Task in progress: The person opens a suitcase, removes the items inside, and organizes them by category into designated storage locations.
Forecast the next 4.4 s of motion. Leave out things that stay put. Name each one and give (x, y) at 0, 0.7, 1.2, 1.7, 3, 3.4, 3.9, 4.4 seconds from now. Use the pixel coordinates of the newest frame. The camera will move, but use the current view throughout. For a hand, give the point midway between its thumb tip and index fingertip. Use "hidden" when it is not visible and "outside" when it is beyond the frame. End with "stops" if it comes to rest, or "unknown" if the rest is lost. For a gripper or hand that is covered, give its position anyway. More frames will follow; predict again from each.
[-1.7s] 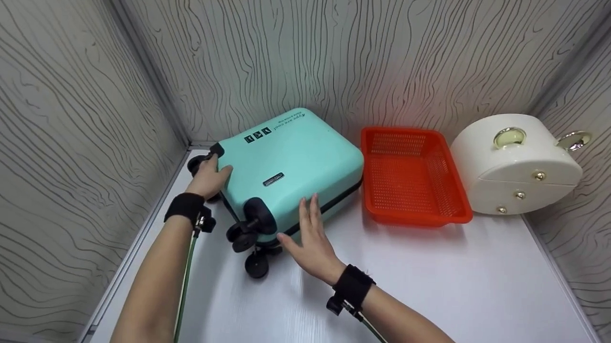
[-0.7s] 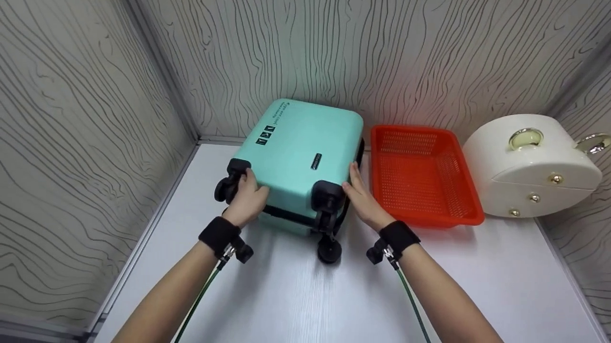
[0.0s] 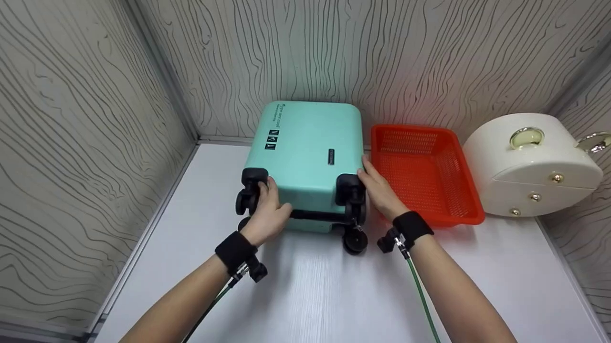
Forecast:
left hand: (286, 198) (316, 235) (363, 241) unknown
right hand: (369, 170) (368, 174) (368, 176) (367, 177) (356, 182) stops

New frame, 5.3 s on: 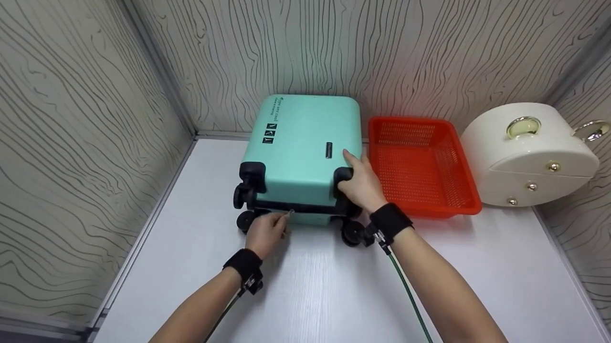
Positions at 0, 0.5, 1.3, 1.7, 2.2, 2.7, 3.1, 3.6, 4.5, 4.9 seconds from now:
left hand: (295, 227) (280, 225) (255, 221) (249, 216) (242, 208) (253, 173) (251, 194) (253, 216) (252, 213) (249, 211)
right hand: (351, 175) (351, 175) (351, 175) (351, 175) (360, 177) (367, 174) stops

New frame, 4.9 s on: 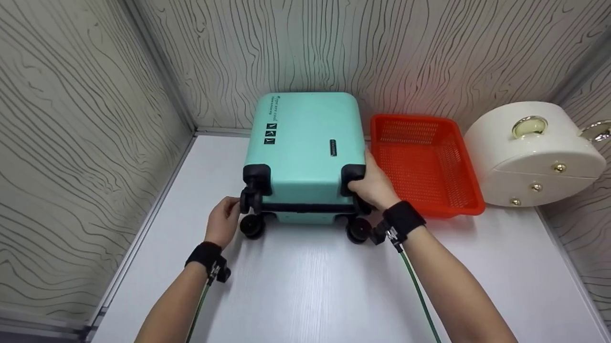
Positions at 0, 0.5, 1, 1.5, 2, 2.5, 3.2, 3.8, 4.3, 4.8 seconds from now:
mint green suitcase: (307, 157) (307, 158) (306, 158) (308, 159) (308, 159) (304, 157) (299, 154) (294, 149) (287, 151) (266, 155)
left hand: (250, 210) (249, 194) (244, 192) (272, 183) (312, 206) (309, 205) (297, 195) (273, 185) (256, 175) (220, 166)
right hand: (369, 174) (369, 175) (370, 179) (367, 179) (364, 178) (364, 174) (377, 155) (372, 144) (358, 204) (357, 216)

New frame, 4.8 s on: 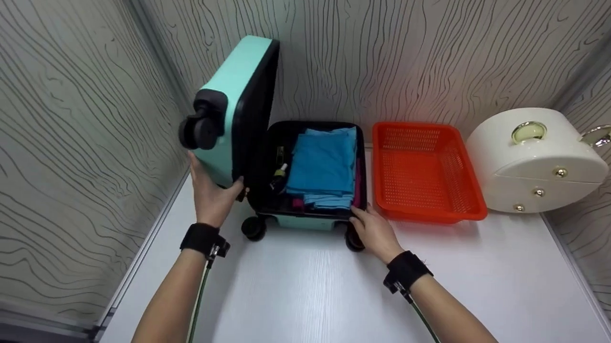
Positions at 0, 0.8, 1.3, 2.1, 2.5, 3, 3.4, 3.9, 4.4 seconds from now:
mint green suitcase: (269, 161) (260, 163) (257, 167) (256, 172) stops
left hand: (225, 171) (193, 180) (192, 195) (202, 205) (202, 210) (195, 212) (193, 215) (201, 191) (317, 221)
right hand: (358, 221) (357, 221) (357, 222) (355, 223) (351, 223) (350, 226) (350, 226) (358, 220) (391, 212)

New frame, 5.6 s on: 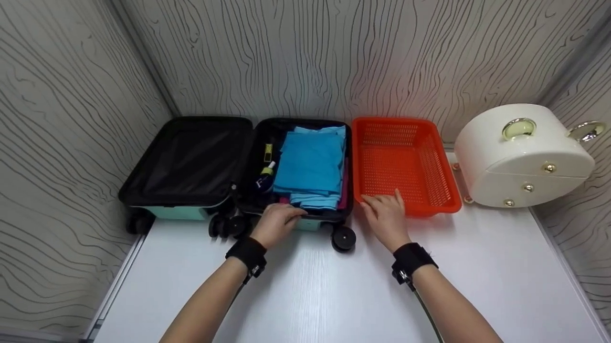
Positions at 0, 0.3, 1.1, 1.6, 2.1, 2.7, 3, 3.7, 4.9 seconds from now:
folded turquoise cloth: (309, 163) (309, 163) (309, 163) (309, 163) (309, 163) (310, 162) (309, 161) (310, 172) (350, 154)
left hand: (311, 223) (312, 223) (311, 223) (312, 219) (294, 187) (286, 181) (285, 182) (296, 187) (340, 152)
right hand: (368, 208) (368, 206) (367, 209) (368, 212) (367, 217) (348, 173) (343, 178) (343, 185) (382, 164)

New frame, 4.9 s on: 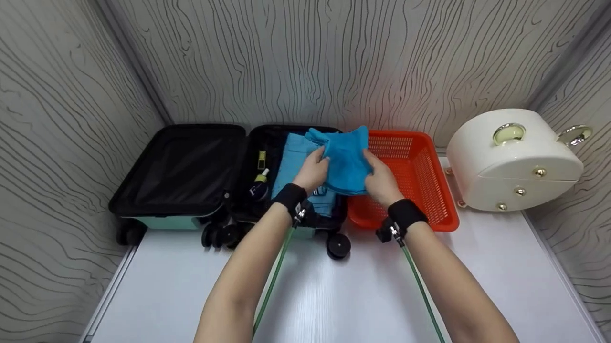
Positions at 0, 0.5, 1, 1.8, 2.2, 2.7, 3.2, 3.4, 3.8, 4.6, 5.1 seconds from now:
folded turquoise cloth: (344, 161) (382, 165) (387, 191) stops
light blue shirt with striped trim: (299, 170) (299, 170) (299, 170) (299, 170) (299, 170) (304, 173) (307, 169) (308, 169) (306, 170) (301, 169) (316, 162)
left hand: (333, 159) (371, 168) (374, 183) (322, 167) (294, 180) (287, 191) (289, 190) (290, 188) (291, 187) (291, 181) (308, 173)
right hand: (376, 170) (412, 174) (415, 199) (385, 176) (345, 182) (335, 194) (335, 195) (334, 194) (336, 195) (338, 189) (354, 181)

